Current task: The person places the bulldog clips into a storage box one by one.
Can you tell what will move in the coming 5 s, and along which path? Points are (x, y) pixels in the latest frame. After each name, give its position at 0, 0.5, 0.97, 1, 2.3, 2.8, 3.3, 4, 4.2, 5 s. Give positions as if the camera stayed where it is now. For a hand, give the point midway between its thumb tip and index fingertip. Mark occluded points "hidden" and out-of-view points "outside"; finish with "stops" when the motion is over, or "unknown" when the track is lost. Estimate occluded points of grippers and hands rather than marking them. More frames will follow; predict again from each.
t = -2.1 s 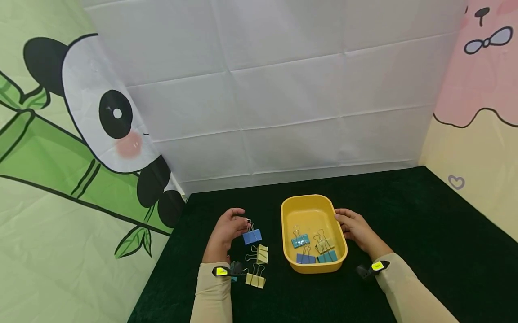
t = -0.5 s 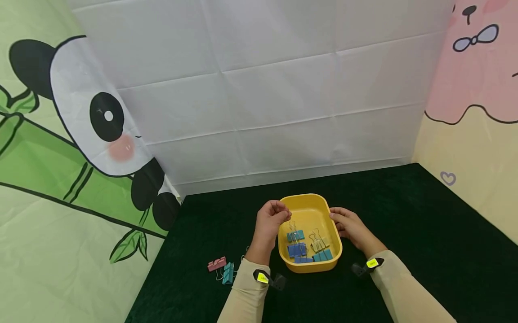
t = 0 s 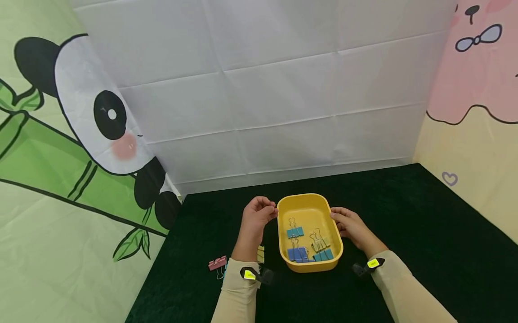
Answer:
yellow bulldog clip: (261, 254) (261, 254) (261, 254) (261, 254) (258, 250) (257, 234) (262, 222) (285, 220) (291, 221) (307, 220)
left hand: (266, 204) (236, 210) (239, 223) (239, 224) (242, 239) (240, 222) (243, 213) (265, 210) (272, 211) (263, 206)

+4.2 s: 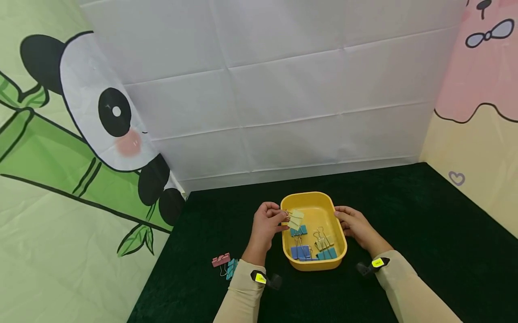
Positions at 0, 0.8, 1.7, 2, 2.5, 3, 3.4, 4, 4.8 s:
yellow bulldog clip: (295, 220) (311, 219) stops
pink bulldog clip: (221, 259) (221, 259) (221, 259) (221, 259) (224, 258) (220, 258) (217, 255) (214, 255) (244, 228)
left hand: (275, 209) (266, 204) (209, 225) (211, 233) (218, 250) (215, 249) (209, 242) (206, 238) (233, 213)

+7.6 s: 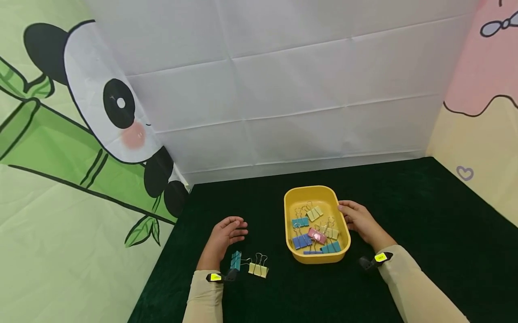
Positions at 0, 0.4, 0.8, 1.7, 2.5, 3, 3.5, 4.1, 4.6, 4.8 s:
teal bulldog clip: (236, 260) (236, 260) (236, 262) (239, 258) (244, 239) (254, 223) (279, 214) (302, 217) (305, 227) (305, 227)
left hand: (235, 220) (236, 234) (235, 247) (230, 239) (232, 223) (240, 209) (265, 199) (285, 195) (275, 198) (267, 204)

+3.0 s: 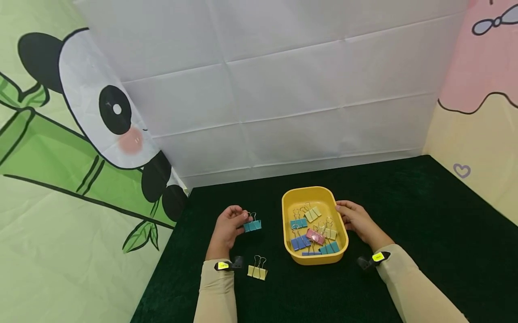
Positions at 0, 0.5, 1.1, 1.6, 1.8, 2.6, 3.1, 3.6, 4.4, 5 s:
teal bulldog clip: (253, 225) (277, 215) (300, 218) (303, 228) stops
yellow bulldog clip: (257, 272) (257, 272) (257, 272) (257, 272) (257, 272) (257, 272) (252, 274) (251, 272) (255, 239) (293, 211)
left hand: (238, 211) (262, 201) (283, 197) (272, 200) (264, 206) (253, 241) (252, 253) (250, 251) (244, 223) (280, 197)

